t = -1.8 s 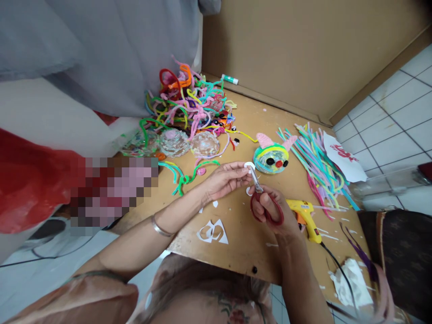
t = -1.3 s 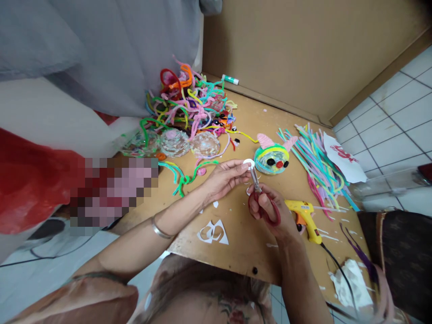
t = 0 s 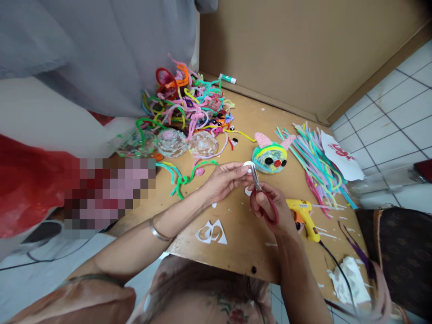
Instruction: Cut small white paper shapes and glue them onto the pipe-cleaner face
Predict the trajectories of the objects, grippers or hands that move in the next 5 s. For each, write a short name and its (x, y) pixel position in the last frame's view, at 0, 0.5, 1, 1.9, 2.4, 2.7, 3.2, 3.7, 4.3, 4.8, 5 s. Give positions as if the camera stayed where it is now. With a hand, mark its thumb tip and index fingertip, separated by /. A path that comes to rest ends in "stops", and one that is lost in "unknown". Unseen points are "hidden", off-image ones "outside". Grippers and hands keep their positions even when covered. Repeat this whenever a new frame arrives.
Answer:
red-handled scissors: (261, 195) (262, 195) (263, 197) (269, 188) (278, 186) (277, 186) (277, 184) (259, 193) (260, 195) (256, 192) (256, 192)
small white paper ring: (249, 167) (249, 168) (249, 169) (255, 191) (260, 187) (259, 187) (255, 178) (245, 163) (243, 162) (249, 169) (248, 170)
left hand: (251, 170)/(250, 170) (251, 171)/(251, 170) (250, 172)/(250, 171) (259, 193)/(255, 182) (261, 188)/(256, 186) (261, 187)/(256, 187) (255, 182)/(252, 173) (247, 168)/(241, 167) (245, 167)/(238, 167) (251, 175)/(244, 176) (251, 173)/(243, 168)
right hand: (257, 194)/(250, 192) (255, 195)/(251, 194) (257, 198)/(252, 196) (253, 192)/(261, 181) (261, 188)/(269, 178) (260, 188)/(268, 178) (267, 184)/(271, 176) (252, 192)/(248, 192) (257, 193)/(248, 193) stops

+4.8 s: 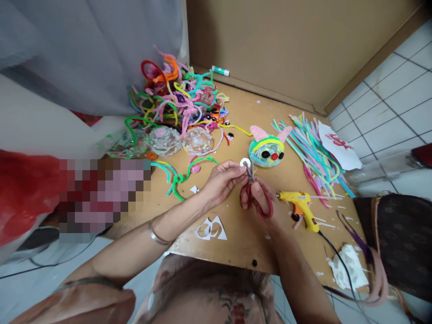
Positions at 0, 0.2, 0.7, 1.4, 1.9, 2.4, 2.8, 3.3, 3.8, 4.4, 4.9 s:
small white paper ring: (245, 164) (244, 164) (245, 166) (243, 167) (245, 168) (247, 171) (248, 173) (248, 173) (249, 172) (248, 172) (243, 164)
right hand: (254, 185)/(247, 191) (252, 184)/(244, 189) (245, 186)/(243, 191) (242, 187)/(239, 189) (244, 185)/(244, 193) (245, 188)/(241, 185) (246, 192)/(243, 188) (247, 190)/(244, 188) (252, 188)/(246, 188) (251, 193)/(245, 188) (251, 196)/(248, 191)

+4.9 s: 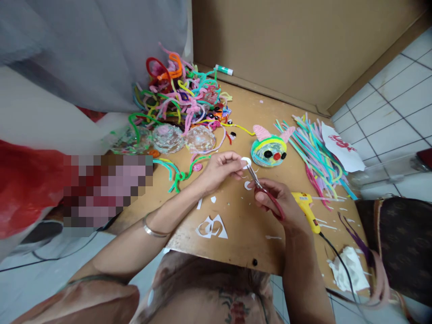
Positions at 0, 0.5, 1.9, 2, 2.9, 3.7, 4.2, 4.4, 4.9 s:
red-handled scissors: (262, 190) (278, 180) (273, 180) (275, 179) (278, 179) (281, 181) (267, 190) (266, 189) (264, 191)
small white paper ring: (246, 163) (257, 177) (257, 180) (258, 179) (259, 183) (261, 180) (259, 180) (258, 179) (256, 178)
left hand: (250, 163)/(244, 166) (260, 178)/(254, 180) (261, 177)/(255, 182) (261, 176)/(255, 182) (259, 185)/(255, 185) (263, 184)/(258, 185) (259, 181)/(258, 183) (259, 180)/(259, 181) (260, 178)/(257, 178)
right hand: (253, 195)/(250, 190) (259, 182)/(269, 170) (256, 185)/(264, 172) (258, 184)/(265, 172) (260, 182)/(270, 171) (263, 182)/(275, 171) (261, 185)/(267, 176) stops

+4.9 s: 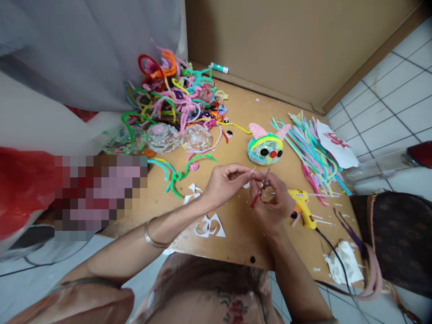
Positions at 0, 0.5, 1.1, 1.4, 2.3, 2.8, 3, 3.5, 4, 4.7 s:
red-handled scissors: (261, 189) (260, 185) (260, 182) (260, 182) (260, 182) (263, 182) (255, 184) (233, 208) (235, 212) (235, 212)
small white paper ring: (252, 176) (245, 162) (247, 167) (246, 167) (246, 167) (246, 167) (238, 155) (244, 166) (248, 177) (251, 177)
left hand: (256, 176)/(253, 176) (247, 164)/(245, 165) (247, 167)/(246, 169) (247, 168)/(246, 170) (250, 169)/(246, 170) (249, 167)/(245, 169) (239, 155)/(236, 159) (243, 168)/(241, 170) (252, 175)/(248, 182) (253, 177)/(248, 182)
right hand: (255, 185)/(261, 174) (249, 186)/(252, 179) (252, 182)/(254, 176) (253, 182)/(254, 176) (255, 182)/(255, 180) (255, 181)/(257, 183) (256, 187)/(255, 177) (237, 211)/(236, 207) (251, 181)/(247, 178) (249, 182)/(249, 179)

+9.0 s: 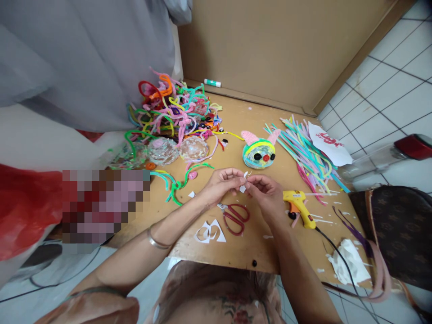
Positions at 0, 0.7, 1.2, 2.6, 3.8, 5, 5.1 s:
small white paper ring: (246, 176) (245, 176) (245, 178) (256, 154) (263, 154) (265, 157) (264, 158)
right hand: (244, 183)/(246, 183) (243, 184)/(246, 183) (244, 182)/(243, 184) (263, 154)/(261, 160) (270, 156)/(266, 160) (270, 160)/(268, 159) (270, 159)/(268, 159)

